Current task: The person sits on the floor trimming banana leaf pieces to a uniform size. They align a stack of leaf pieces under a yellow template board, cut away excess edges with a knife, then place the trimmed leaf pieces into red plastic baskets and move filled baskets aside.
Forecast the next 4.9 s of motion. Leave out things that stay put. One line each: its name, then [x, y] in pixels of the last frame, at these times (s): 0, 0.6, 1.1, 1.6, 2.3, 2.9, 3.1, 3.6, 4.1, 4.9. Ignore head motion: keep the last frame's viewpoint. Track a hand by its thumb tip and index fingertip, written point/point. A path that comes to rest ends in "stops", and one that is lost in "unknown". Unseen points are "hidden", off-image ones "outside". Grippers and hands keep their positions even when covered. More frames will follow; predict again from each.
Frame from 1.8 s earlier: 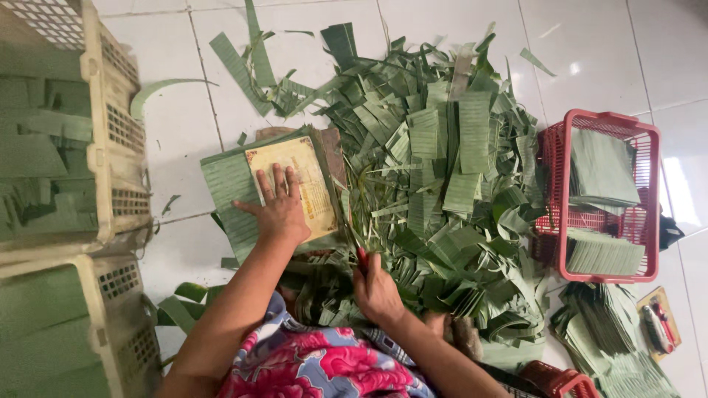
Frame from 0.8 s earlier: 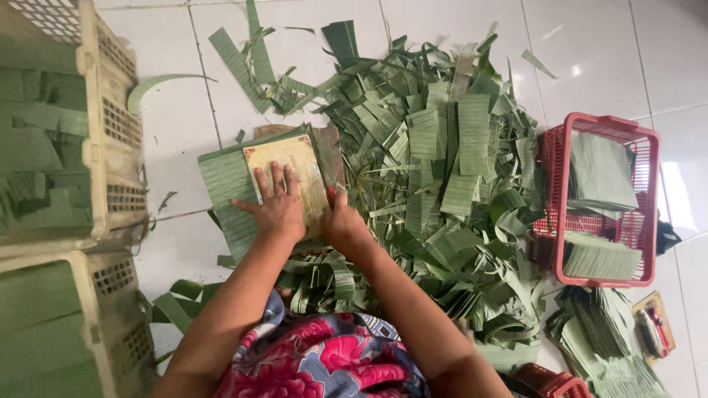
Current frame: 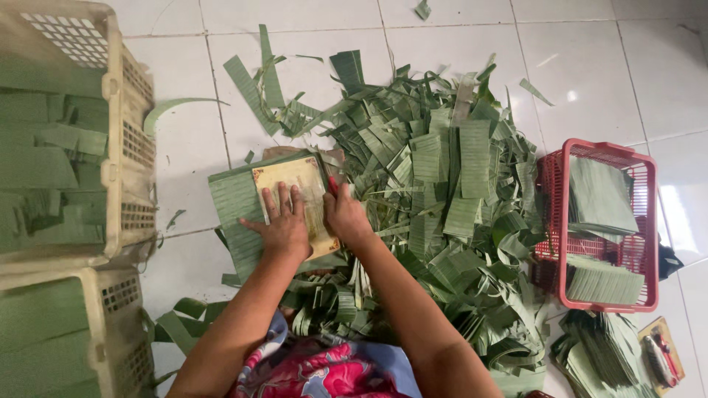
red-handled knife: [331, 181] [331, 195] [362, 257] [329, 190] [361, 196] [385, 220] [375, 208] [327, 175] [371, 201] [368, 202]
yellow template board: [295, 207] [295, 207] [296, 208] [294, 208] [295, 208] [299, 211] [300, 213] [293, 225] [291, 224] [268, 202]
stack of square banana leaf pieces: [269, 216] [268, 218] [269, 217] [267, 216] [269, 215] [269, 221] [268, 222] [265, 231] [264, 231] [242, 216]
left hand: [299, 242]/[292, 188] [297, 237]/[292, 186] [303, 243]/[292, 187] [297, 241]/[293, 187] [298, 245]/[292, 188] [249, 218]/[223, 222] [251, 225]/[225, 225] [243, 230]/[216, 234] [237, 231]/[219, 229] [219, 225]/[194, 217]
right hand: [323, 197]/[325, 197] [326, 207]/[339, 205] [358, 278]/[365, 271] [323, 205]/[332, 200] [351, 209]/[358, 207] [378, 232]/[385, 235] [369, 221]/[377, 221] [333, 186]/[340, 174] [375, 209]/[385, 196] [374, 228]/[385, 207]

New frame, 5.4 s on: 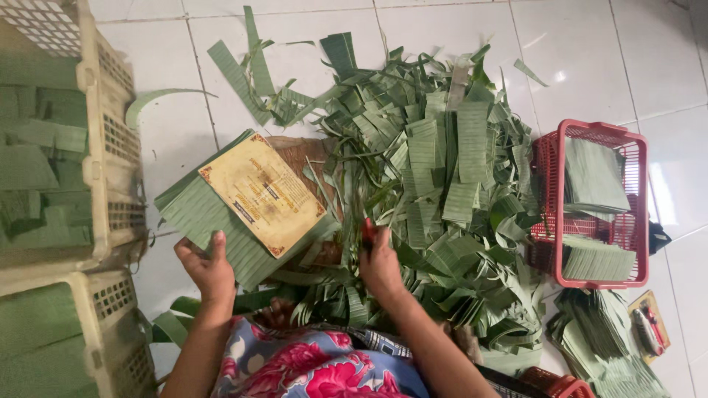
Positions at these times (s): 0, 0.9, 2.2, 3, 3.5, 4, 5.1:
red-handled knife: [367, 229] [372, 259] [374, 251] stops
yellow template board: [262, 195] [266, 193] [299, 164] stops
stack of square banana leaf pieces: [238, 210] [239, 209] [297, 208] [332, 163] outside outside outside
red plastic basket of narrow leaf pieces: [556, 385] [556, 385] [556, 385] [556, 385] [556, 385] [556, 385] outside
left hand: [219, 229]/[191, 227] [215, 226]/[189, 223] [246, 221]/[238, 223] [267, 224]/[292, 207] [644, 333]/outside outside/[597, 395] [497, 393]/[505, 371]
right hand: [365, 248]/[376, 232] [367, 278]/[379, 254] [316, 239]/[320, 228] [375, 206]/[403, 161] outside outside outside

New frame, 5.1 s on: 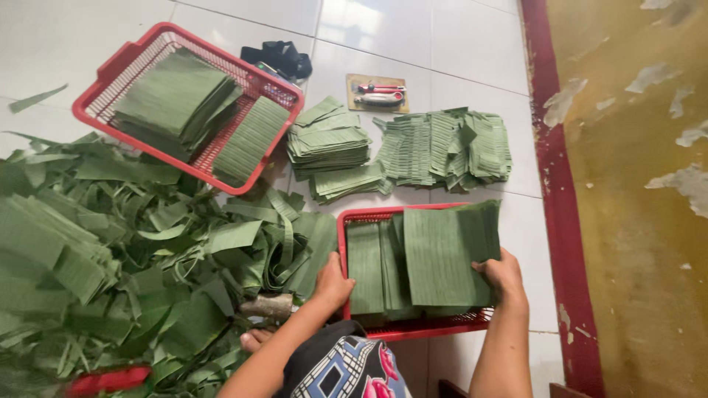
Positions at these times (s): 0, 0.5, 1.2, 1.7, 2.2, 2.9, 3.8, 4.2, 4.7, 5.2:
stack of square banana leaf pieces: [451, 254] [424, 226] [243, 252] [409, 291] [391, 276] [379, 285] [379, 285] [379, 285] hidden hidden
red plastic basket of narrow leaf pieces: [415, 271] [377, 236] [177, 280] [183, 276] [194, 273] [197, 271] [199, 271] [254, 230] [417, 266] [410, 273]
loose banana leaf strip: hidden hidden hidden [256, 280] [256, 280] [299, 209] hidden hidden hidden hidden
left hand: [353, 278]/[339, 260] [282, 247]/[276, 233] [104, 298]/[79, 290] [105, 301]/[87, 294] [107, 300]/[90, 291] [109, 297]/[97, 289] [107, 292]/[95, 298] [162, 253]/[151, 253] [346, 291]/[339, 278] [338, 290]/[335, 275]
right hand: [476, 266]/[479, 252] [457, 233]/[461, 213] [270, 247]/[278, 209] [434, 260]/[412, 249] [363, 240]/[362, 222] [330, 235]/[338, 233] [291, 226]/[297, 219] [360, 187]/[365, 178] [496, 247]/[503, 239] [430, 242]/[455, 222]

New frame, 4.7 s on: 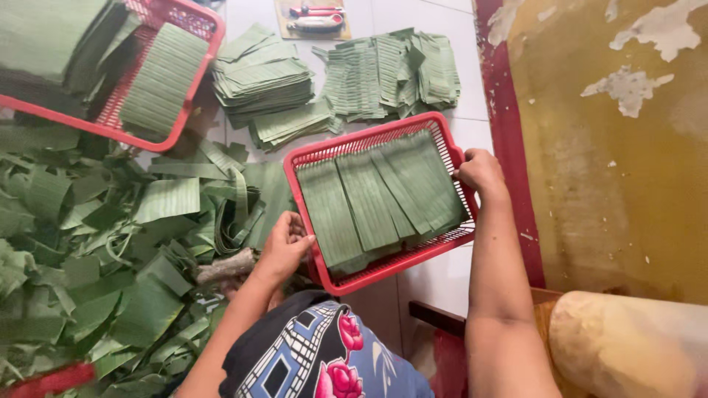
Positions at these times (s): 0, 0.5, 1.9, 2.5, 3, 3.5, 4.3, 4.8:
red plastic basket of narrow leaf pieces: [381, 201] [376, 209] [378, 209] [378, 209] [378, 209] [378, 209] [342, 172] [112, 256]
loose banana leaf strip: hidden hidden [411, 197] [403, 181] hidden hidden hidden hidden
left hand: [312, 238]/[303, 226] [303, 238]/[297, 224] [309, 254]/[305, 233] [310, 258]/[303, 230] [310, 264]/[307, 243] [305, 269]/[305, 258] [225, 223]/[220, 213] [7, 325]/outside
right hand: [454, 172]/[460, 163] [392, 175]/[415, 151] [407, 204]/[444, 202] [413, 219]/[427, 192] [285, 212]/[281, 194] [365, 173]/[365, 151] [444, 146]/[449, 143] [218, 192]/[228, 181]

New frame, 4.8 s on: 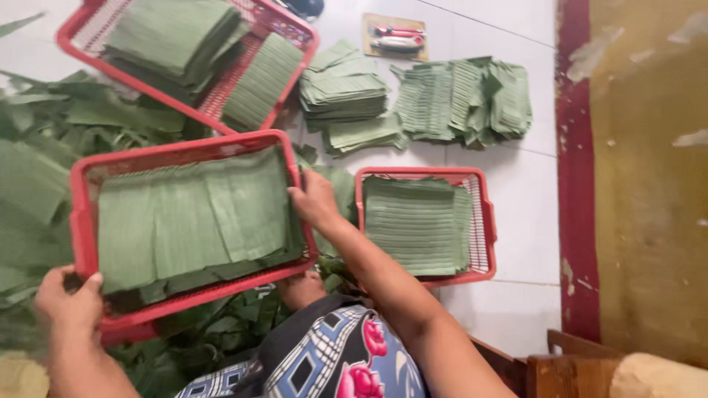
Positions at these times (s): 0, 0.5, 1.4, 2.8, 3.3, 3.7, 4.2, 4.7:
yellow template board: [22, 376] [22, 376] [22, 376] outside outside outside stops
stack of square banana leaf pieces: [412, 227] [406, 231] [411, 226] hidden outside [20, 381] [12, 394] outside
red plastic basket of narrow leaf pieces: [194, 229] [191, 230] [249, 190] stops
left hand: [101, 272]/[82, 268] [143, 247]/[119, 238] [94, 226]/[38, 207] outside outside outside outside outside
right hand: [288, 186]/[298, 178] [437, 220]/[457, 212] [431, 225]/[462, 209] unknown

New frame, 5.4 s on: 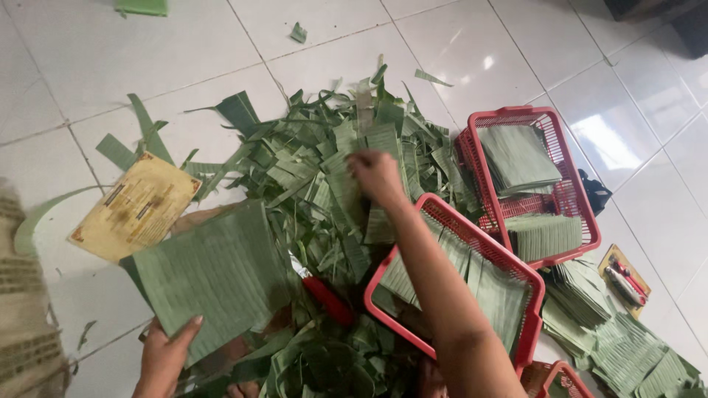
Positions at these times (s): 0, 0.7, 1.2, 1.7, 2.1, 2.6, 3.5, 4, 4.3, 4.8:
red-handled knife: [322, 293] [322, 293] [322, 293] [322, 293] [322, 293] [322, 293] [314, 287] [312, 314] [306, 316] [260, 250]
stack of square banana leaf pieces: [210, 279] [200, 293] [204, 296] [219, 282] [222, 278] [207, 284] stops
long metal ruler: [364, 108] [365, 121] [399, 76] [378, 170] [250, 281] [233, 267] [253, 259] [248, 256] [246, 254] [240, 243]
left hand: [197, 318]/[184, 308] [169, 309]/[143, 308] [164, 309]/[134, 313] [183, 306]/[176, 310] [200, 309]/[182, 313] [210, 315]/[188, 277] [270, 311]/[254, 258] [269, 318]/[245, 254] [265, 319]/[245, 253] [262, 309]/[246, 253]
right hand: [351, 165]/[351, 161] [371, 108]/[371, 104] [423, 14]/[422, 8] outside [262, 219]/[267, 208] [282, 322]/[297, 316] [322, 307]/[333, 287] [306, 326]/[321, 318] [299, 335]/[314, 323] [259, 268]/[270, 262]

